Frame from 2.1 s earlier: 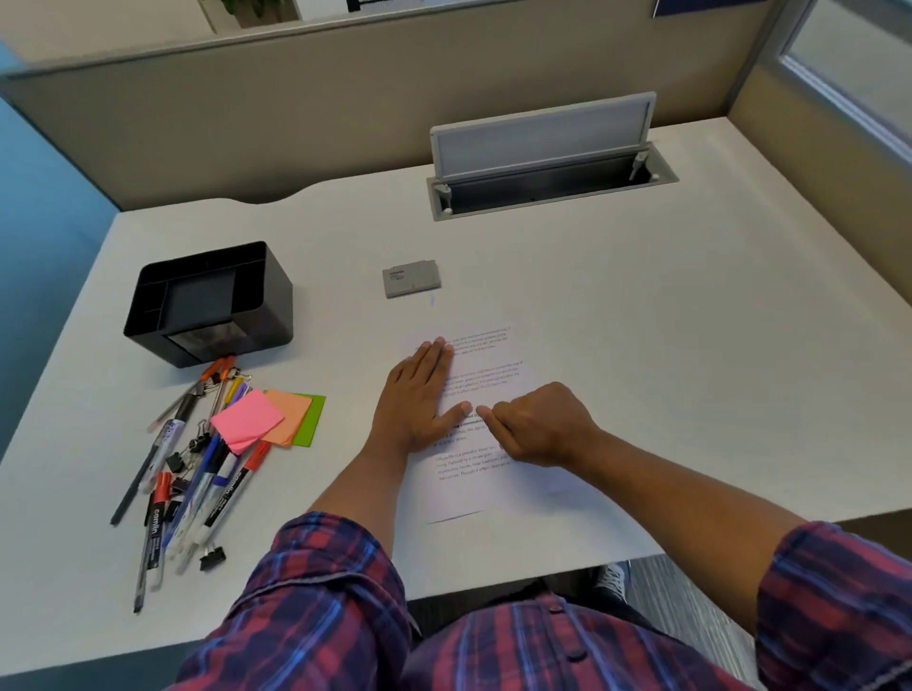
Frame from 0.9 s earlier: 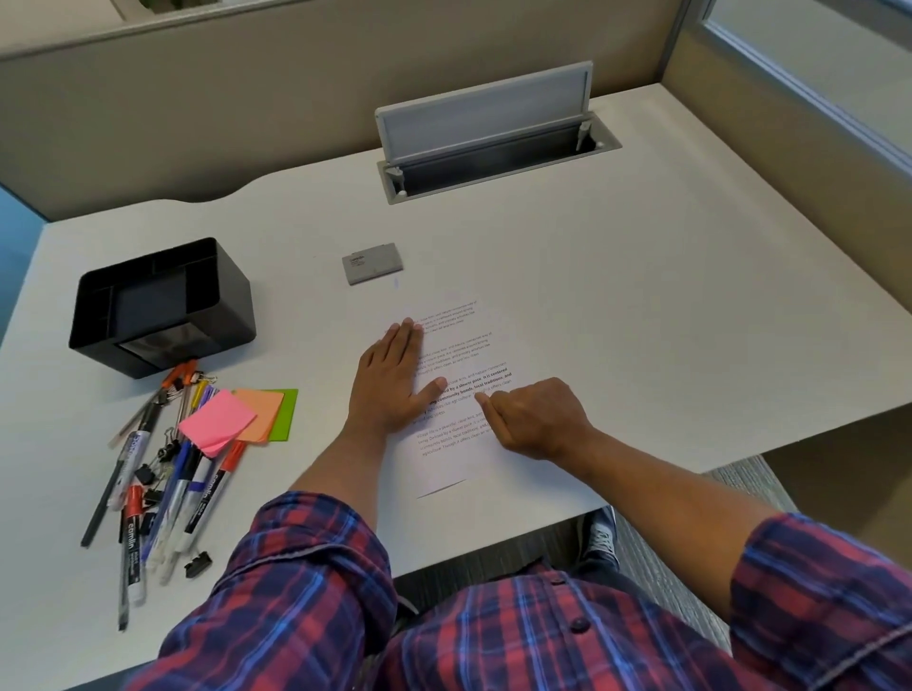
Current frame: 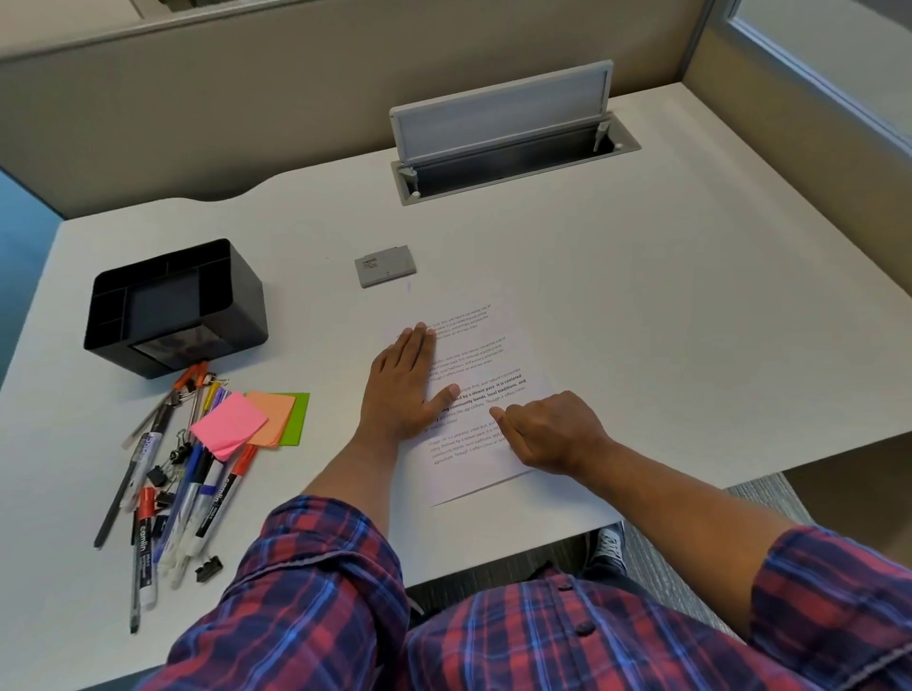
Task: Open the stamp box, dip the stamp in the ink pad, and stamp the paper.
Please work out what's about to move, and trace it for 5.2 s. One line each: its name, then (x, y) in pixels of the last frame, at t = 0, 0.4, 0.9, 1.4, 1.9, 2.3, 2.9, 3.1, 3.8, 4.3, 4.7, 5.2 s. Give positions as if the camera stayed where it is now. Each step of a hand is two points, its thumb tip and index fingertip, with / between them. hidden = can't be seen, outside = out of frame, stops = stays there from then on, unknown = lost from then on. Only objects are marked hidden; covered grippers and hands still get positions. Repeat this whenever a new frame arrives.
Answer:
teal date stamp: hidden hidden (520, 390) (498, 340) (456, 280) (431, 273) (406, 250) (395, 243) (390, 256) stops
left hand: (454, 383)/(426, 333) (454, 384)/(427, 334) (454, 384)/(426, 335) (456, 380)/(429, 333) (411, 335)/(378, 298) (378, 306)/(342, 276) (381, 286)/(345, 257) (378, 282)/(349, 255) (375, 281)/(351, 258) (374, 279)/(352, 257) (373, 278)/(353, 256) (370, 280)/(342, 253)
right hand: (499, 409)/(531, 434) (500, 410)/(530, 435) (516, 350)/(537, 383) (494, 307)/(507, 341) (449, 285)/(460, 296) (424, 296)/(427, 287) (407, 274)/(402, 264) (403, 268)/(396, 254) (386, 283)/(391, 263) (391, 281)/(388, 262) (393, 281)/(388, 268) (396, 283)/(385, 256)

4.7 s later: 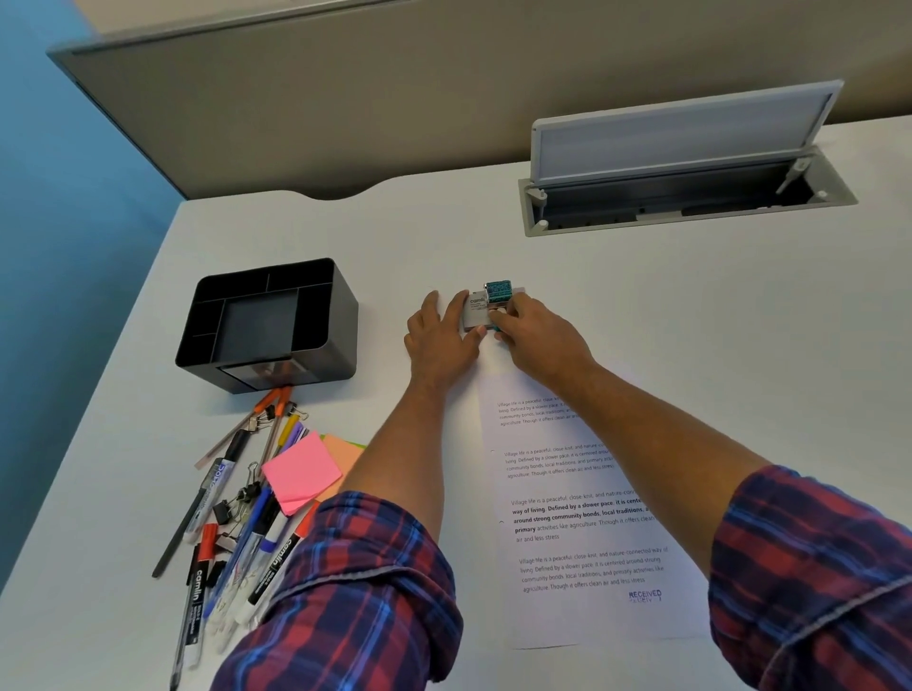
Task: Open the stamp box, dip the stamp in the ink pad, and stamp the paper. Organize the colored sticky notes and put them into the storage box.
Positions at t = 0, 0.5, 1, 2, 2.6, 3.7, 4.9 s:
pink sticky note pad: (301, 472) (301, 472) (301, 472) (301, 472) (306, 461) (257, 452) (268, 457)
orange sticky note pad: (342, 456) (342, 456) (342, 456) (342, 456) (342, 456) (339, 454) (337, 427)
green sticky note pad: (371, 467) (371, 467) (371, 467) (371, 467) (371, 467) hidden (368, 448)
left hand: (481, 325)/(461, 293) (477, 327)/(450, 288) (457, 359)/(450, 342) (298, 484)/(246, 482) (294, 489)/(274, 483) (267, 487)/(246, 471) (251, 485)/(255, 483)
right hand: (505, 335)/(501, 316) (509, 340)/(501, 305) (509, 364)/(508, 355) (357, 520)/(325, 478) (357, 520)/(336, 486) (337, 504)/(340, 442) (336, 432)/(343, 427)

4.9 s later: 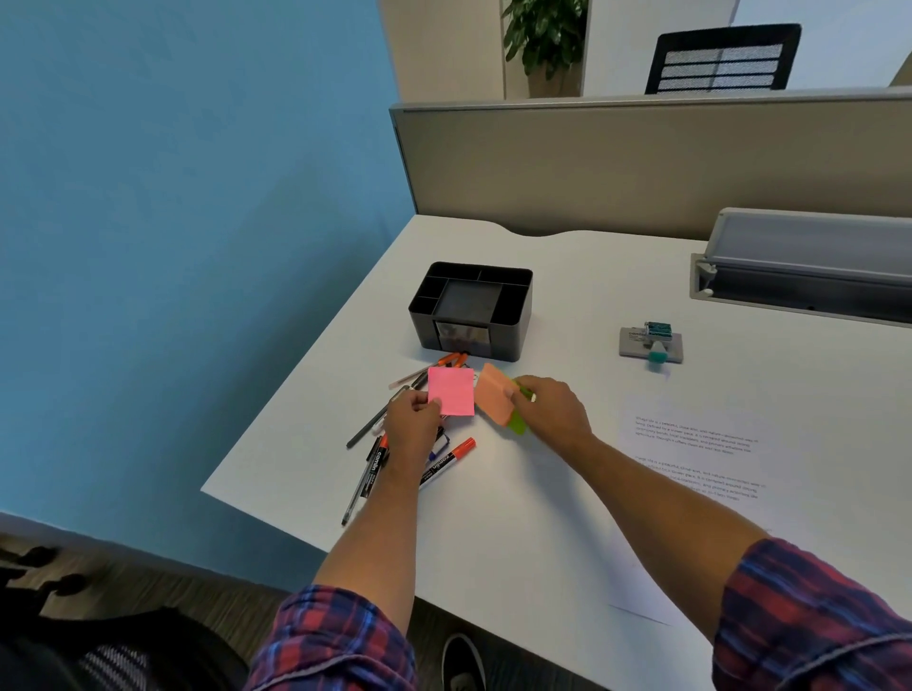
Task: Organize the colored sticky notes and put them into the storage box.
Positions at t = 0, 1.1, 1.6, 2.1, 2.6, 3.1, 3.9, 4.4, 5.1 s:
pink sticky note pad: (452, 390) (473, 390) (443, 375) (455, 354) (491, 384) (487, 379) (482, 373) (496, 374) (468, 342)
orange sticky note pad: (494, 395) (513, 379) (511, 386) (506, 380) (502, 393) (497, 407) (490, 398) (500, 404) (482, 369)
green sticky note pad: (516, 417) (536, 401) (534, 406) (523, 401) (515, 398) (521, 397) (502, 400) (522, 388) (512, 360)
left hand: (436, 405)/(438, 405) (479, 390)/(471, 392) (470, 386)/(444, 377) (440, 360)/(425, 333) (469, 378)/(470, 376) (461, 379)/(464, 381) (465, 372)/(463, 364) (480, 369)/(477, 371) (456, 372)/(461, 363)
right hand: (513, 384)/(513, 387) (543, 371)/(537, 363) (539, 373)/(534, 366) (522, 382)/(526, 364) (506, 380)/(506, 360) (524, 390)/(507, 363) (497, 367)/(500, 354) (502, 361)/(517, 348) (522, 379)/(521, 339)

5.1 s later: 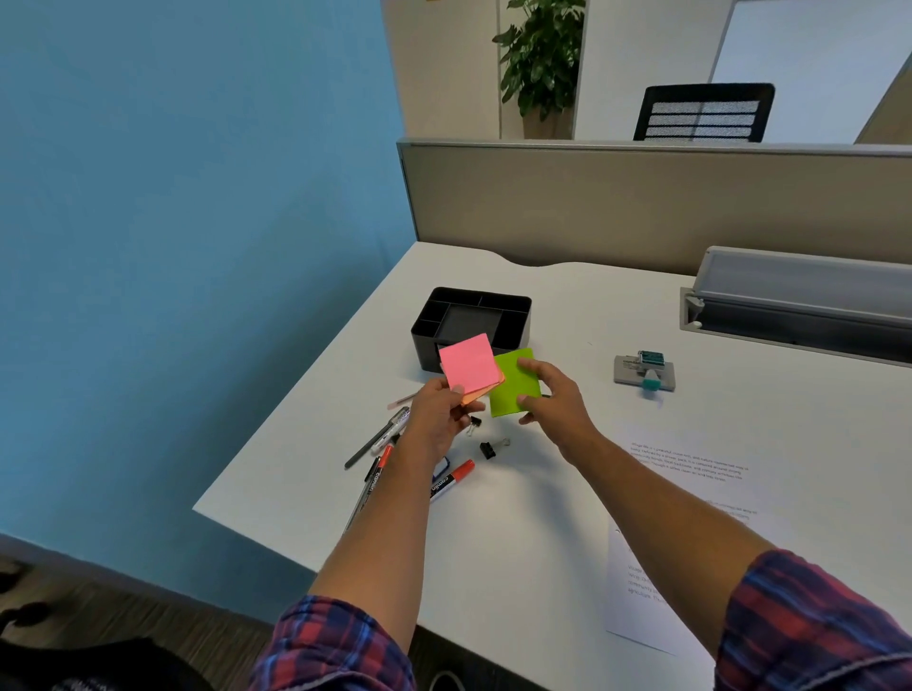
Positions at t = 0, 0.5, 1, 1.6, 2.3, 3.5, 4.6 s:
pink sticky note pad: (470, 365) (498, 370) (511, 373) (513, 382) (521, 380) (514, 363) (516, 276)
orange sticky note pad: (482, 392) (494, 398) (505, 403) (488, 385) hidden hidden hidden
green sticky note pad: (513, 383) (519, 399) (520, 407) (511, 350) (527, 352) (520, 393) (529, 256)
left hand: (457, 394)/(463, 385) (479, 391)/(474, 383) (492, 381)/(492, 385) (484, 371)/(491, 373) (508, 402)/(504, 371) (498, 381)/(496, 380) (494, 279)/(491, 273)
right hand: (522, 402)/(521, 364) (522, 389)/(520, 366) (535, 383)/(531, 362) (531, 357)/(531, 367) (536, 360)/(546, 361) (537, 342)/(527, 358) (520, 279)/(529, 274)

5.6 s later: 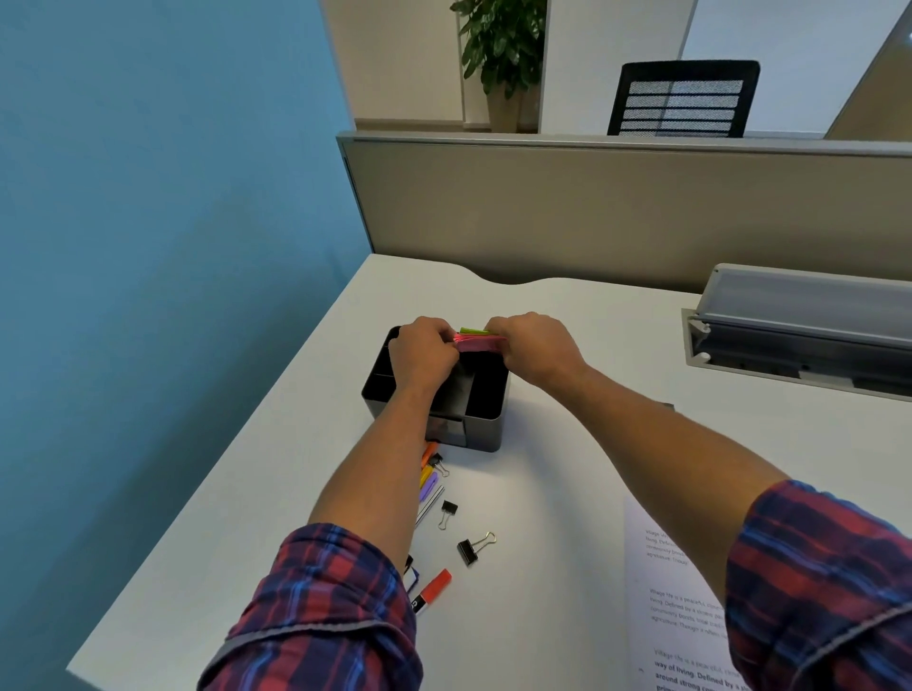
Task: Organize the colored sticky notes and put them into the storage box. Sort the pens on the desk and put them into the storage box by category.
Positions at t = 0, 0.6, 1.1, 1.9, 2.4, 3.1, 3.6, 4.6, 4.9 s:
green sticky note pad: (477, 332) (472, 337) (469, 341) (467, 351) (478, 346) stops
white marker with blue cap: hidden hidden hidden hidden hidden (379, 610) (379, 610) (403, 585) (411, 577)
marker with red cap: (429, 591) (429, 591) (429, 591) (429, 591) (429, 591) (429, 591) (429, 591) (428, 616) (433, 602)
left hand: (453, 345)/(454, 338) (448, 339)/(447, 337) (444, 356)/(443, 346) (444, 356)/(444, 349) (442, 354)/(441, 344) (419, 422)/(400, 444) (392, 598)/(372, 577) (439, 576)/(417, 583) (442, 542)/(423, 544)
right hand: (504, 341)/(495, 337) (496, 345)/(487, 339) (489, 343)/(484, 335) (498, 352)/(490, 346) (502, 348)/(490, 317) (448, 471)/(442, 466) (436, 603)/(407, 589) (479, 568)/(458, 550) (467, 581)/(459, 560)

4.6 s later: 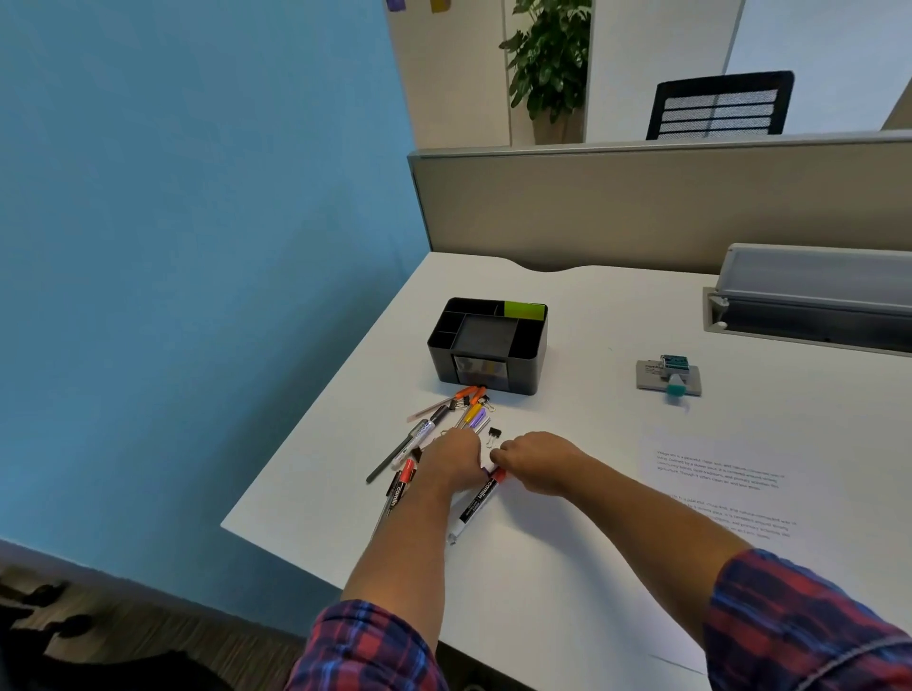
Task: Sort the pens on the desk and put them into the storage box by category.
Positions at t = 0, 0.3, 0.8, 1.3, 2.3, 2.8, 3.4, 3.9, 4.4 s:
white marker with blue cap: (459, 479) (465, 472) (416, 304) (431, 320) (445, 339) stops
marker with red cap: (477, 502) (481, 490) (475, 408) (478, 310) (444, 329) stops
white marker with black cap: (444, 480) (444, 480) (444, 480) (444, 480) (444, 480) (442, 483) (467, 489) (481, 397) (472, 309)
labeled marker with black cap: hidden hidden (423, 414) (423, 414) (423, 414) (423, 414) (437, 418) (429, 386) (404, 306)
left hand: (486, 472)/(470, 471) (489, 443)/(474, 442) (414, 295)/(405, 292) (436, 324)/(434, 323) (449, 397)/(436, 397) (443, 440)/(427, 435) (428, 430)/(419, 424) (424, 400)/(422, 392) (398, 304)/(389, 285)
right hand: (518, 470)/(501, 458) (508, 476)/(502, 464) (491, 400)/(483, 393) (499, 300)/(499, 289) (465, 353)/(453, 324) (481, 465)/(467, 456) (500, 477)/(493, 467) (498, 391)/(492, 385) (492, 302)/(488, 292)

